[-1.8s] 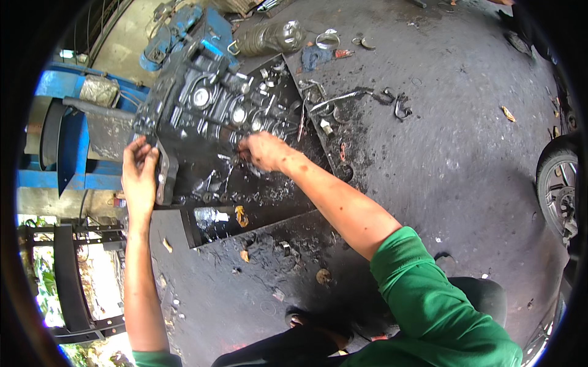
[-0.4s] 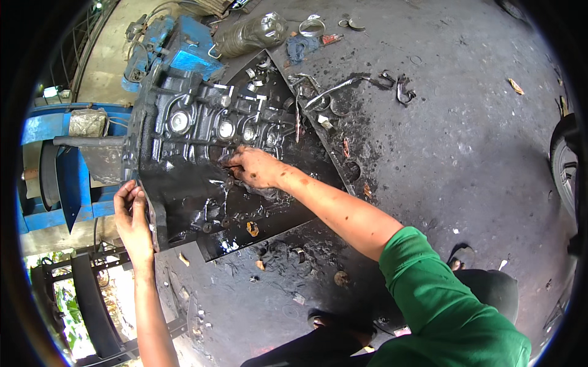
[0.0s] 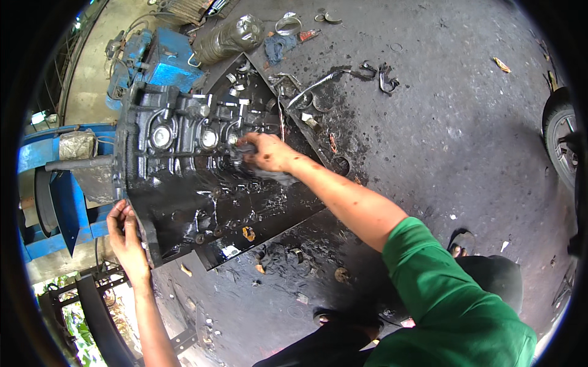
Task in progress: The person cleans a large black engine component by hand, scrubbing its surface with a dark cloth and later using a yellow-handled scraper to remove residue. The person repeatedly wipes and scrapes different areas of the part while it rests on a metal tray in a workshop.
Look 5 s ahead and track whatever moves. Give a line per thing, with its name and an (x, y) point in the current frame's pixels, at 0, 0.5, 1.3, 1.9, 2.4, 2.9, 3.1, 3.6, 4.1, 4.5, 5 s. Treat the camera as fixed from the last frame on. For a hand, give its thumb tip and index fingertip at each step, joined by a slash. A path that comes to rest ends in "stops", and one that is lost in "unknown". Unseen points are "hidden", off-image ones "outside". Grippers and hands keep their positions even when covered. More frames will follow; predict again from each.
dark oily cloth: (256, 162) (258, 182) (249, 182) (234, 185) (301, 187) (278, 191) (195, 184) (167, 180) (161, 187) (172, 180) (190, 175)
left hand: (128, 213)/(123, 202) (130, 211)/(124, 200) (129, 209)/(124, 200) (132, 207)/(122, 196) (129, 207)/(121, 198) (134, 205)/(123, 196) (134, 205)/(121, 196) (134, 202)/(123, 194) (133, 206)/(123, 197) stops
right hand: (246, 165)/(236, 151) (250, 183)/(240, 181) (239, 187)/(237, 173) (224, 168)/(232, 169) (298, 195)/(301, 187) (285, 197)/(282, 179) (212, 201)/(206, 182) (157, 173)/(160, 163) (154, 193)/(159, 180) (158, 183)/(166, 166) (176, 170)/(182, 164)

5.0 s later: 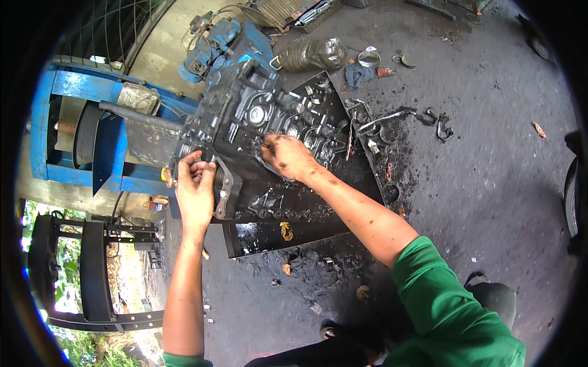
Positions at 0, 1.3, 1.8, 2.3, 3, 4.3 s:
dark oily cloth: (267, 158) (279, 167) (291, 179) (291, 183) (307, 180) (308, 179)
left hand: (210, 165)/(199, 154) (211, 166)/(201, 156) (211, 166)/(202, 156) (209, 165)/(200, 155) (207, 165)/(200, 155) (198, 170)/(196, 164)
right hand: (257, 149)/(263, 146) (271, 152)/(273, 149) (279, 167)/(280, 164) (280, 172)/(283, 168) (294, 173)/(292, 170) (302, 179)/(302, 180)

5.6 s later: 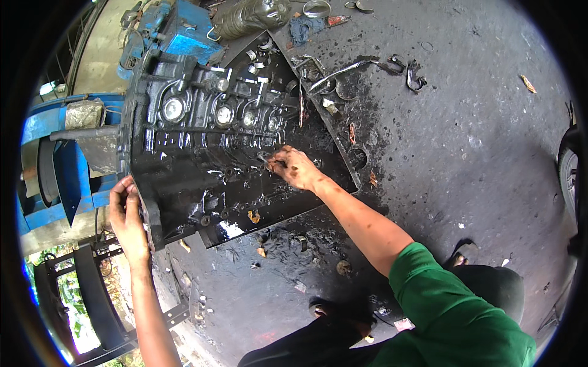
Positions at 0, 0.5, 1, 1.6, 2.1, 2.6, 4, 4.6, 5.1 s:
dark oily cloth: (278, 164) (278, 177) (268, 177) (257, 186) (237, 179) (319, 181) (222, 225) (250, 214) (219, 225)
left hand: (132, 189)/(129, 179) (133, 183)/(128, 172) (137, 180)/(128, 171) (138, 180)/(131, 171) (139, 179)/(132, 170) (135, 179)/(127, 170) (144, 170)/(130, 157) (143, 163)/(137, 157) (146, 162)/(138, 157)
right hand: (273, 168)/(269, 163) (274, 186)/(274, 169) (268, 188)/(268, 174) (254, 190)/(255, 176) (240, 191)/(236, 175) (315, 190)/(316, 181) (221, 231)/(229, 220) (250, 222)/(248, 209) (215, 226)/(214, 220)

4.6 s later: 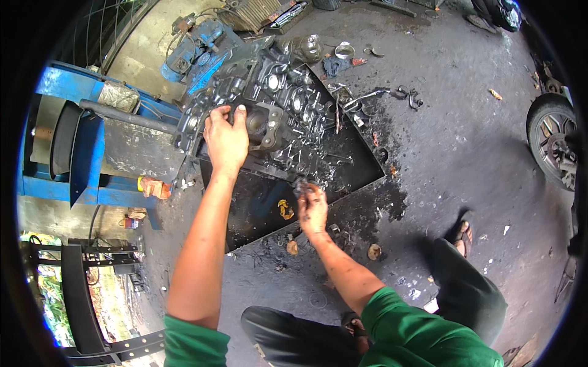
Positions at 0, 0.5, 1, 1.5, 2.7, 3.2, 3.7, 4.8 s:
dark oily cloth: (302, 189) (284, 185) (283, 185) (288, 186) (295, 189) (304, 188) (276, 173) (265, 182)
right hand: (302, 197)/(301, 184) (278, 188)/(282, 178) (280, 188)/(285, 177) (286, 183)/(290, 176) (294, 188)/(296, 182) (297, 188)/(298, 180) (274, 186)/(275, 175) (260, 183)/(264, 165)

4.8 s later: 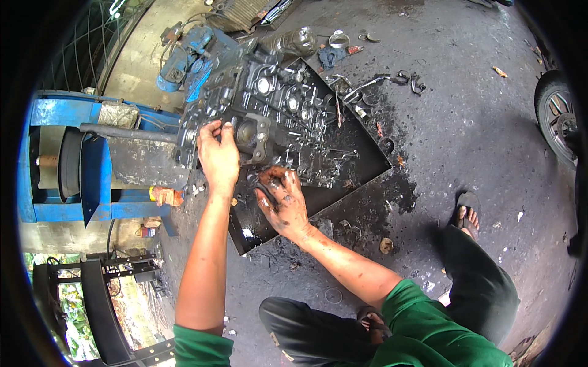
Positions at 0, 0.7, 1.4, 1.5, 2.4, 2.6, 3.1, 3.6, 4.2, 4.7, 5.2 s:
dark oily cloth: (266, 190) (266, 182) (265, 179) (267, 181) (280, 178) (283, 175) (339, 158) (358, 164) (276, 156) (277, 158) (280, 168)
right hand: (261, 191)/(262, 174) (265, 185)/(266, 173) (264, 188)/(259, 177) (264, 191)/(256, 179) (278, 189)/(267, 176) (280, 186)/(272, 174) (339, 162)/(332, 151) (359, 172)/(362, 154) (272, 163)/(276, 140) (290, 168)/(282, 156) (278, 194)/(268, 163)

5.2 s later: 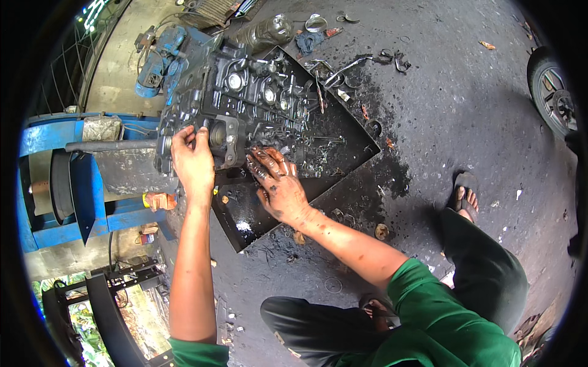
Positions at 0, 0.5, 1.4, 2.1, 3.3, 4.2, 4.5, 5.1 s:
dark oily cloth: (261, 165) (263, 158) (263, 164) (268, 166) (282, 151) (276, 158) (304, 151) (334, 152)
left hand: (202, 129)/(189, 129) (205, 129)/(190, 129) (208, 129)/(194, 128) (209, 128)/(194, 127) (206, 129)/(193, 128) (200, 132)/(190, 128) (198, 133)/(188, 130) (187, 143)/(176, 141)
right hand: (262, 192)/(247, 162) (269, 164)/(268, 161) (261, 168)/(265, 156) (266, 171)/(264, 156) (284, 159)/(281, 147) (279, 173)/(273, 161) (310, 159)/(302, 155) (329, 152)/(329, 151)

